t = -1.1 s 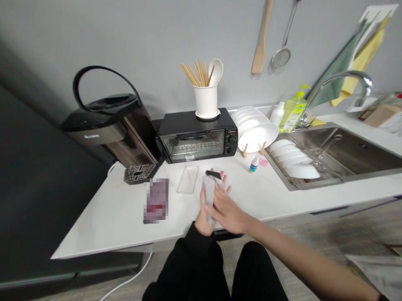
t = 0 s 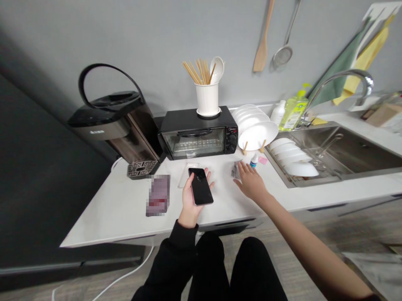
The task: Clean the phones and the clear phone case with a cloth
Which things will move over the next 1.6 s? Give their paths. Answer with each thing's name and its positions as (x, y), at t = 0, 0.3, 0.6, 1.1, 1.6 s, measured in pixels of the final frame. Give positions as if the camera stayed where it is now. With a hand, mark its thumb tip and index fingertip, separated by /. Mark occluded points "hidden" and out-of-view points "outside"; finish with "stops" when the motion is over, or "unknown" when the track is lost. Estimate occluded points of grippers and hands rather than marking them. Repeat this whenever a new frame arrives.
black smartphone: (200, 186) (206, 192) (211, 188) (220, 191) (219, 192)
clear phone case: (187, 175) (187, 175) (186, 177) (208, 190) hidden
left hand: (193, 174)/(200, 170) (201, 179)/(205, 174) (199, 191)/(196, 182) (205, 194)/(204, 178) (212, 180)/(214, 178)
right hand: (232, 175)/(233, 167) (200, 220)/(207, 188) (210, 201)/(214, 185) (220, 204)/(227, 186) (209, 205)/(224, 185)

